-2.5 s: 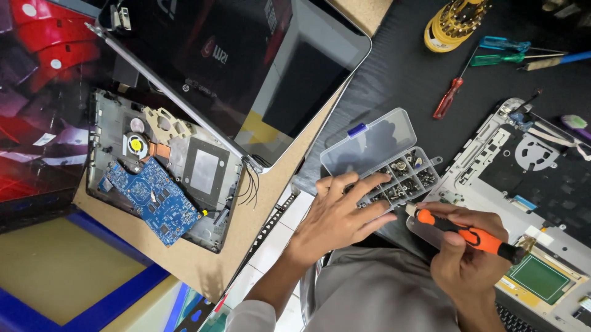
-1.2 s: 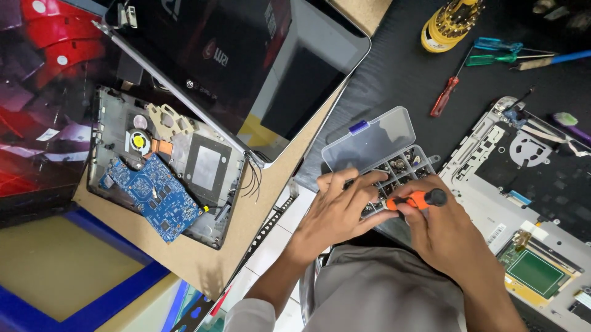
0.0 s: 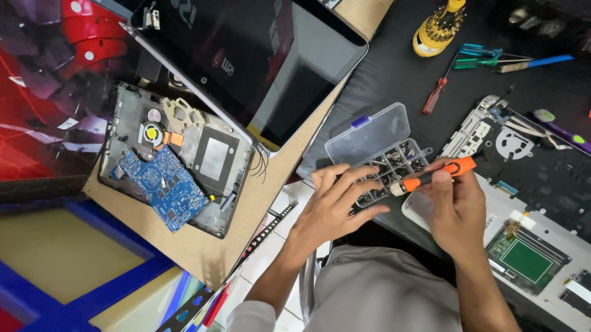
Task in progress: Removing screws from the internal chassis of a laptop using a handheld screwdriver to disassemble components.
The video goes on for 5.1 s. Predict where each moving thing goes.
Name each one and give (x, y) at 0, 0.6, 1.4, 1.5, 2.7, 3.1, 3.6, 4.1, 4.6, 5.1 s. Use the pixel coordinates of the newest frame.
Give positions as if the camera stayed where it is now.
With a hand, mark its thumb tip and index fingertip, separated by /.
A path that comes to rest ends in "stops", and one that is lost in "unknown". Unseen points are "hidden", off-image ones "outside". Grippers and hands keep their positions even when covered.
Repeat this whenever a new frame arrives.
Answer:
left hand: (390, 209)/(379, 187) (381, 203)/(382, 195) (383, 205)/(382, 200) (383, 206)/(383, 201) (378, 206)/(379, 201) (384, 210)/(384, 201) (379, 208)/(380, 206) (388, 208)/(387, 211) stops
right hand: (441, 172)/(428, 170) (447, 181)/(427, 175) (450, 174)/(426, 172) (450, 174)/(426, 171) (449, 175)/(429, 173) (451, 176)/(429, 174) (450, 176)/(430, 174) (446, 180)/(428, 176) (450, 182)/(435, 176) (454, 184)/(439, 176)

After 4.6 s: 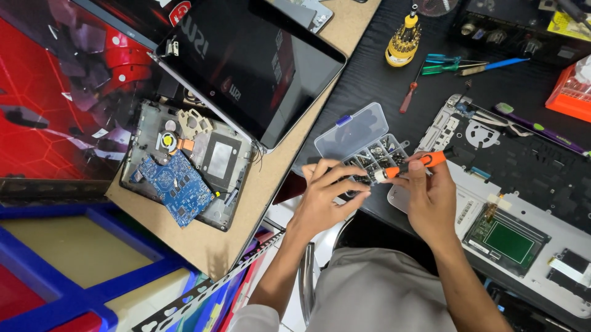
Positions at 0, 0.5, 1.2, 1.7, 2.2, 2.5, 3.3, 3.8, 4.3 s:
orange and black screwdriver: (407, 167) (411, 167) (541, 247) (580, 264) outside outside (577, 283) (523, 256) (509, 257)
left hand: (367, 188)/(366, 191) (367, 186)/(368, 189) (437, 224)/(441, 217) (471, 228)/(475, 224) (512, 242)/(514, 245) (516, 246)/(523, 227) (472, 245)/(475, 251) (465, 255)/(475, 245) (462, 255)/(471, 245)
right hand: (420, 162)/(410, 161) (422, 163)/(413, 160) (563, 258)/(538, 232) outside/(572, 250) (590, 276)/outside (589, 267)/outside (552, 276)/(568, 275) (498, 247)/(516, 246) (478, 247)/(499, 245)

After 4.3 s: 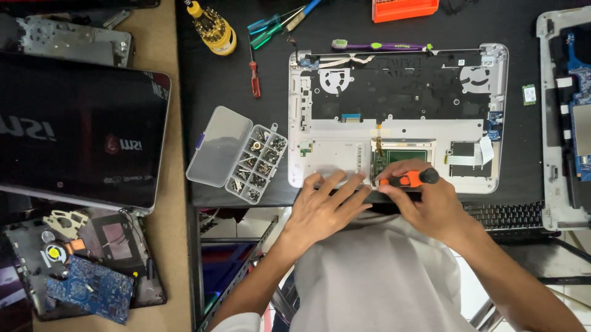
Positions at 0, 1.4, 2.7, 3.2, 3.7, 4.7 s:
orange and black screwdriver: (406, 180) (381, 194) hidden hidden hidden hidden
left hand: (370, 201)/(369, 189) (365, 193)/(367, 190) (355, 192)/(356, 195) (356, 196)/(357, 195) (357, 197)/(362, 192) (349, 198)/(357, 194)
right hand: (379, 185)/(395, 173) (405, 213)/(384, 215) (396, 197)/(389, 213) (393, 210)/(384, 207) (393, 199)/(385, 203) (386, 210)/(390, 206)

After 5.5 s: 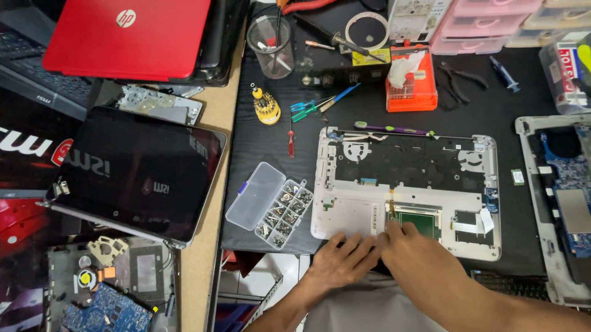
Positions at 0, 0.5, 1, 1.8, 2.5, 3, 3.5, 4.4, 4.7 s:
orange and black screwdriver: hidden hidden hidden hidden (433, 241) (419, 246) (429, 243) (438, 239) (429, 233)
left hand: (375, 254)/(379, 246) (371, 253)/(374, 252) (371, 252)/(375, 253) (377, 252)/(378, 250) (378, 247)/(381, 244) (375, 249)/(377, 246) (388, 262)/(376, 245) (404, 233)/(403, 233) (398, 228)/(400, 228)
right hand: (407, 257)/(405, 258) (395, 257)/(394, 260) (405, 256)/(402, 256) (408, 252)/(402, 256) (425, 243)/(425, 238) (419, 253)/(416, 240) (427, 245)/(424, 237) (435, 237)/(425, 231) (430, 234)/(422, 226)

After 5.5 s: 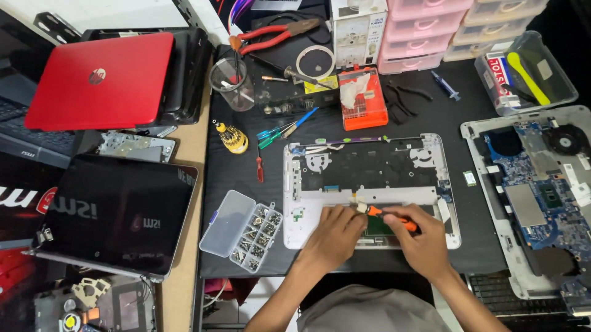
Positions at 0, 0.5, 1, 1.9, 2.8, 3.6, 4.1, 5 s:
orange and black screwdriver: (391, 217) (388, 207) (387, 195) (384, 189) (374, 201) (374, 213) (359, 224) (360, 221)
clear plastic screw organizer box: (241, 231) (241, 231) (241, 231) (241, 231) (238, 231) (237, 217) stops
left hand: (364, 225)/(362, 224) (362, 211)/(360, 209) (355, 190)/(353, 189) (338, 194)/(338, 191) (217, 230)/(190, 227) (217, 222)/(200, 218) (263, 241)/(262, 249) (260, 231)/(270, 238)
right hand: (388, 219)/(384, 211) (384, 204)/(381, 201) (379, 197)/(384, 189) (392, 189)/(388, 180) (386, 212)/(368, 202) (368, 210)/(360, 213) (352, 223)/(343, 225) (352, 221)/(343, 223)

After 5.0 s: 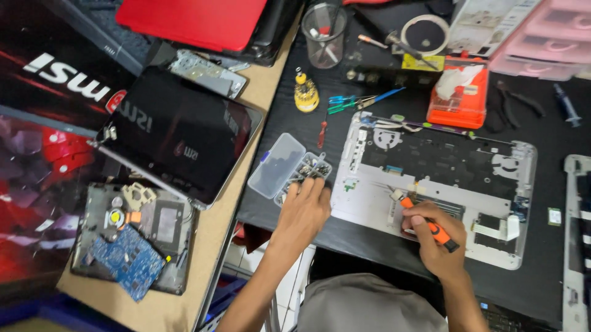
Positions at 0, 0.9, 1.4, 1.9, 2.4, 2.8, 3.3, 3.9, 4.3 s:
orange and black screwdriver: (424, 219) (418, 218) (414, 221) (422, 211) (495, 229) (464, 231) (436, 223) (445, 216) (455, 218)
clear plastic screw organizer box: (290, 171) (289, 174) (288, 174) (290, 174) (407, 168) (443, 186) (438, 185) (436, 185) (431, 185)
left hand: (310, 195)/(317, 204) (294, 196)/(295, 193) (263, 176)/(232, 163) (260, 177)/(268, 181) (372, 144)/(387, 160) (428, 158)/(427, 167) (427, 159)/(424, 170) (424, 161)/(422, 167) (408, 177)/(413, 151)
right hand: (416, 216)/(403, 215) (410, 216)/(399, 215) (404, 220)/(399, 210) (413, 214)/(405, 204) (513, 224)/(483, 224) (459, 225)/(449, 218) (426, 217)/(423, 213) (446, 211)/(434, 210) (465, 212)/(447, 213)

